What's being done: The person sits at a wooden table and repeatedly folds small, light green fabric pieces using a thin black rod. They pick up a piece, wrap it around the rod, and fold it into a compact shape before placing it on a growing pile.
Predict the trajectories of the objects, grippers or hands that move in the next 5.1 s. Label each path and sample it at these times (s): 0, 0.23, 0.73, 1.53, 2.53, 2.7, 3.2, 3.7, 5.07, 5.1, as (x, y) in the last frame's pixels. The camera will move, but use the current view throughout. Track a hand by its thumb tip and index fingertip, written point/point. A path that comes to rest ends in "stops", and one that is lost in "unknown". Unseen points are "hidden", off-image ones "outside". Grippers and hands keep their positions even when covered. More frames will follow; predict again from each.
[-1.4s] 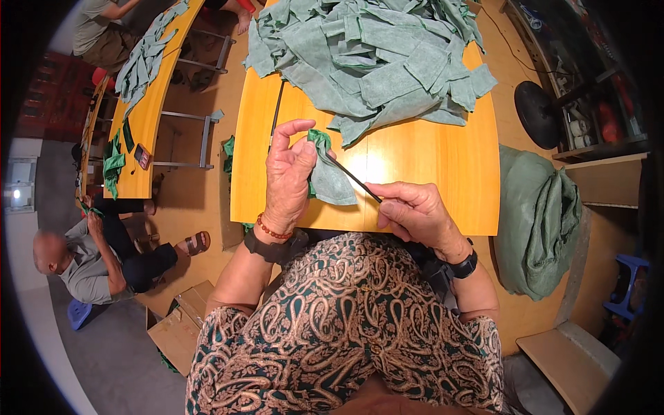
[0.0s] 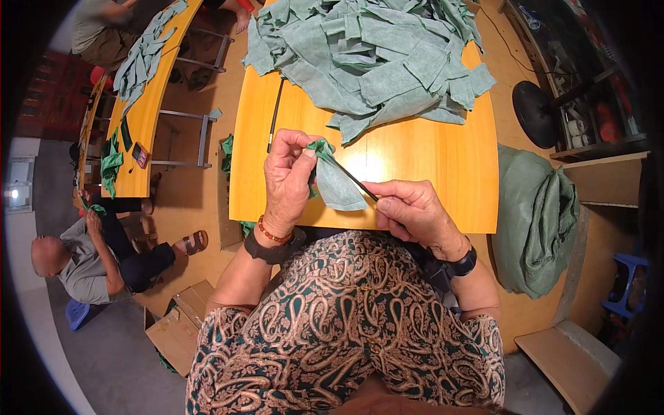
small green fabric piece: (332, 174) (337, 180) (341, 170) (336, 153) (345, 155) (343, 157) (320, 144) (330, 147) (319, 144) (317, 145)
thin black rod: (367, 192) (373, 200) (370, 197) (358, 182) (371, 193) (369, 189) (367, 194) (368, 191) (360, 188) (357, 185)
left hand: (312, 152)/(310, 144) (318, 157)/(317, 152) (316, 148)/(313, 147) (318, 158)/(317, 141) (334, 164)/(329, 159) (348, 179)/(344, 175) (314, 149)/(311, 149) (331, 167)/(326, 171) (331, 153)/(338, 162) (335, 155)/(342, 164)
right hand: (384, 204)/(365, 189) (381, 206)/(364, 193) (376, 204)/(364, 193) (366, 189)/(350, 177) (379, 200)/(365, 186) (374, 193)/(360, 181) (381, 206)/(366, 195) (374, 195)/(359, 183) (365, 189)/(352, 182) (363, 186)/(351, 180)

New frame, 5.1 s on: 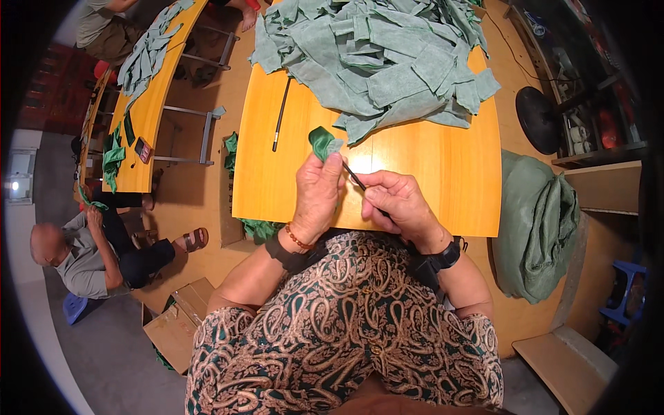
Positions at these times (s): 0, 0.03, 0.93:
small green fabric piece: (325, 144) (324, 145) (348, 153)
thin black rod: (365, 189) (362, 187) (379, 185)
left hand: (337, 153)/(344, 163) (341, 155)/(348, 165) (328, 148)/(342, 142)
right hand: (370, 191)/(357, 183) (368, 187)/(356, 181) (382, 180)/(370, 171)

